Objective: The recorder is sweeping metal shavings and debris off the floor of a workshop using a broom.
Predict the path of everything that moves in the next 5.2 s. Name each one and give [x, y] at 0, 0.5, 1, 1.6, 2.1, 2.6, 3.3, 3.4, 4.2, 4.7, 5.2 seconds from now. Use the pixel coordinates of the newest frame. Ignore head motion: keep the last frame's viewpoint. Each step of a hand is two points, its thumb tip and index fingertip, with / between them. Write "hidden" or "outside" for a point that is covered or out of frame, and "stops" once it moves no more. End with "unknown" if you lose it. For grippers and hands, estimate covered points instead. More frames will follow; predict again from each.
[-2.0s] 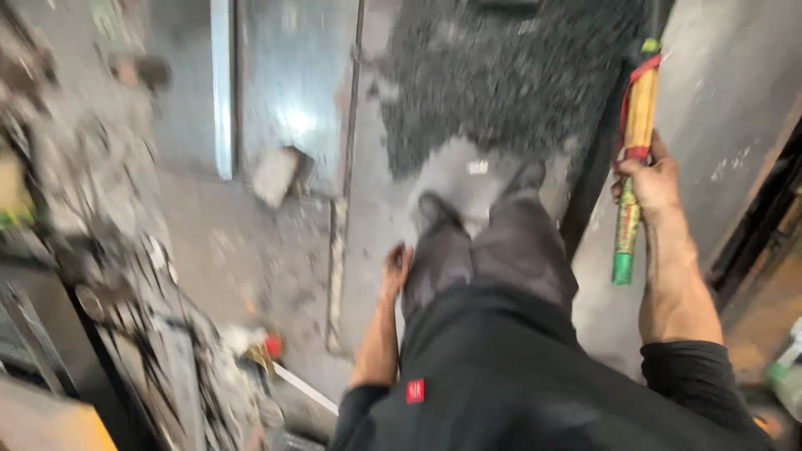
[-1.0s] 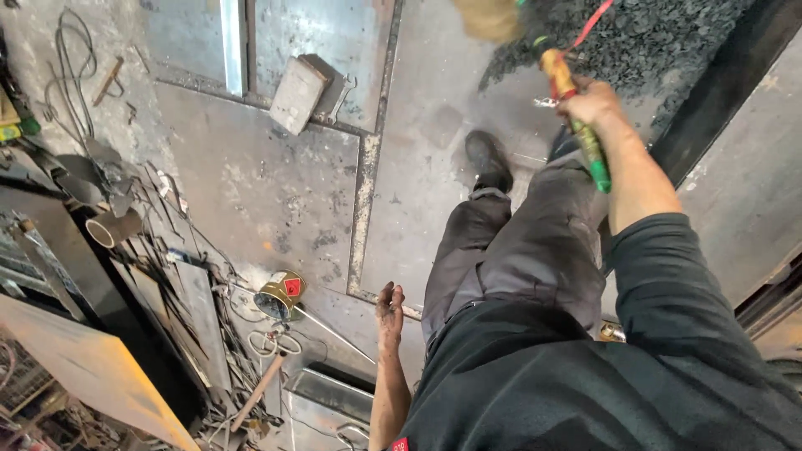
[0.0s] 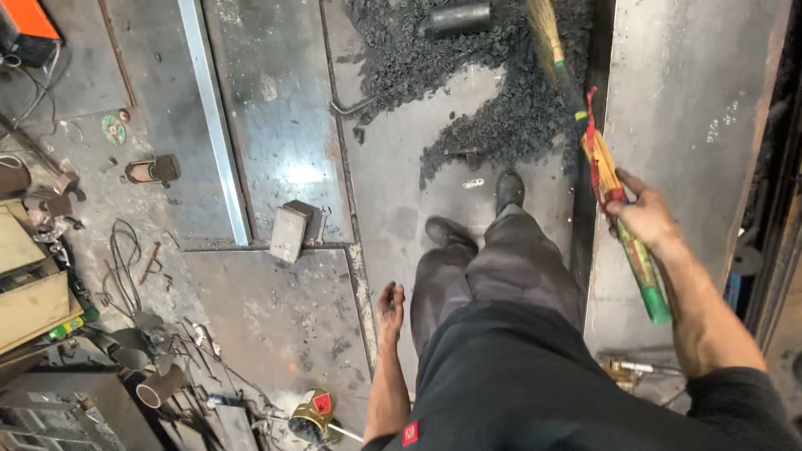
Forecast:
straw broom with colorful handle: [589, 135] [502, 153] [467, 153] [475, 182] [458, 177] [364, 138] [449, 148] [446, 149] [448, 214] [386, 128] [433, 43]
bent steel rebar rod: [373, 99] [373, 99] [373, 99] [377, 107] [357, 98] [248, 113] [301, 110] stops
short dark metal pipe piece: [460, 18] [460, 18] [460, 18] [460, 18] [460, 18] [460, 18] [460, 18] [460, 18] [456, 26] [290, 56] [269, 34]
left hand: [399, 286]/[393, 281] [337, 221]/[333, 221] [318, 124]/[316, 118] [349, 124]/[348, 117] [295, 156]/[291, 165] [252, 158]/[255, 171] [325, 78]/[309, 51] [354, 56]/[342, 26] [437, 34]/[437, 24] [292, 60]/[282, 65] [257, 165]/[255, 165]
right hand: [607, 201]/[614, 161] [516, 207]/[528, 181] [462, 193]/[479, 184] [451, 216]/[476, 204] [439, 228]/[461, 209] [367, 160]/[380, 147] [432, 183]/[454, 172] [428, 179]/[450, 172] [410, 228]/[425, 229] [379, 150]/[399, 153] [420, 64]/[441, 57]

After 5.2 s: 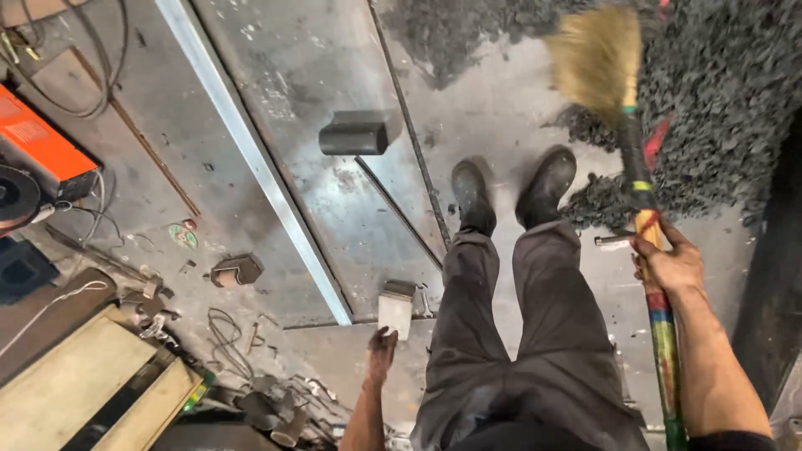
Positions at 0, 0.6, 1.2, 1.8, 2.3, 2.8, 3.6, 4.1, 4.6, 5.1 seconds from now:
straw broom with colorful handle: [643, 204] [461, 206] [617, 119] outside [492, 18] outside outside outside outside outside
left hand: [396, 331]/[390, 325] [378, 347]/[375, 337] [326, 324]/[325, 309] [247, 225]/[251, 216] [181, 107]/[193, 109] [81, 85]/[96, 88] [97, 59]/[114, 60] outside/[109, 1] outside outside
right hand: [633, 245]/[654, 219] [481, 265]/[489, 231] [601, 196]/[622, 168] [523, 58]/[534, 42] [480, 119]/[503, 92] outside outside outside outside outside

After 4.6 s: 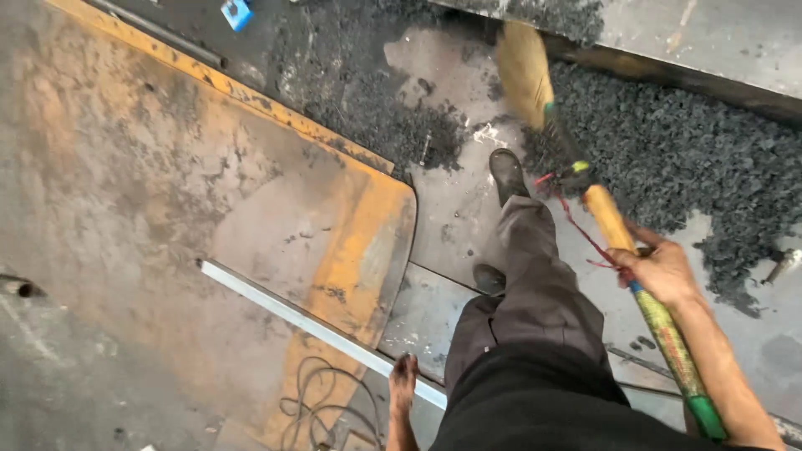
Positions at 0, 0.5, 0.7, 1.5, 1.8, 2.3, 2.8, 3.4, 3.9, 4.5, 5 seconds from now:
straw broom with colorful handle: [589, 188] [613, 51] [582, 76] [489, 49] [443, 69] outside outside outside outside [350, 41] outside
left hand: [413, 352]/[414, 352] [398, 259]/[394, 259] [403, 265]/[400, 264] [379, 291]/[381, 292] [339, 268]/[341, 267] [287, 187]/[289, 186] [167, 78]/[175, 73] outside outside outside outside
right hand: [613, 248]/[622, 218] [605, 120]/[623, 102] [602, 140]/[614, 101] [509, 96]/[513, 62] [470, 128]/[477, 87] outside [370, 12]/[362, 18] outside [297, 5]/[295, 11] [304, 51]/[319, 61] [210, 17]/[235, 22]

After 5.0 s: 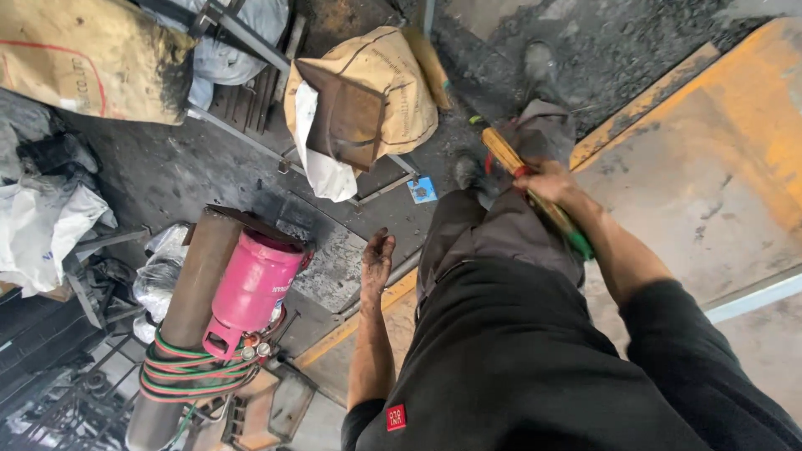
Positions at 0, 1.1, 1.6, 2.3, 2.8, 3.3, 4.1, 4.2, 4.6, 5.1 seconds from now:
straw broom with colorful handle: [489, 134] [503, 206] [484, 236] [562, 202] [619, 229] [693, 117] [709, 91] [686, 97] [625, 44] [656, 137]
left hand: [391, 242]/[386, 230] [378, 293]/[373, 282] [373, 293]/[368, 283] [357, 290]/[355, 281] [353, 229]/[350, 218] [341, 127]/[334, 117] outside outside outside outside
right hand: [518, 183]/[522, 160] [514, 245]/[522, 231] [497, 276]/[506, 253] [555, 242]/[562, 226] [568, 282]/[585, 270] [613, 161]/[626, 159] [672, 118]/[670, 126] [652, 116]/[661, 114] [555, 100]/[566, 94] [567, 170]/[600, 158]

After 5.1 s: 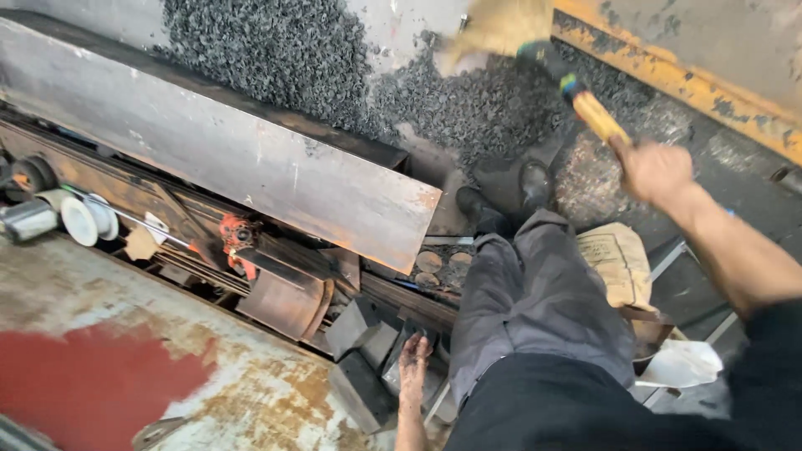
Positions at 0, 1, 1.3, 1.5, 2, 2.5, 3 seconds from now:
straw broom with colorful handle: [580, 98] [585, 154] [626, 160] [620, 188] [631, 221] [630, 230] [598, 212]
left hand: [423, 340]/[420, 333] [433, 338]/[429, 332] [426, 319]/[421, 311] [414, 312]/[411, 304] [421, 307]/[416, 298] [431, 312]/[425, 302] [433, 314]/[428, 304]
right hand: [623, 176]/[608, 140] [639, 231]/[628, 186] [640, 235]/[638, 195] [644, 275]/[652, 229] [644, 307]/[659, 268] [642, 315]/[658, 278] [612, 287]/[622, 257]

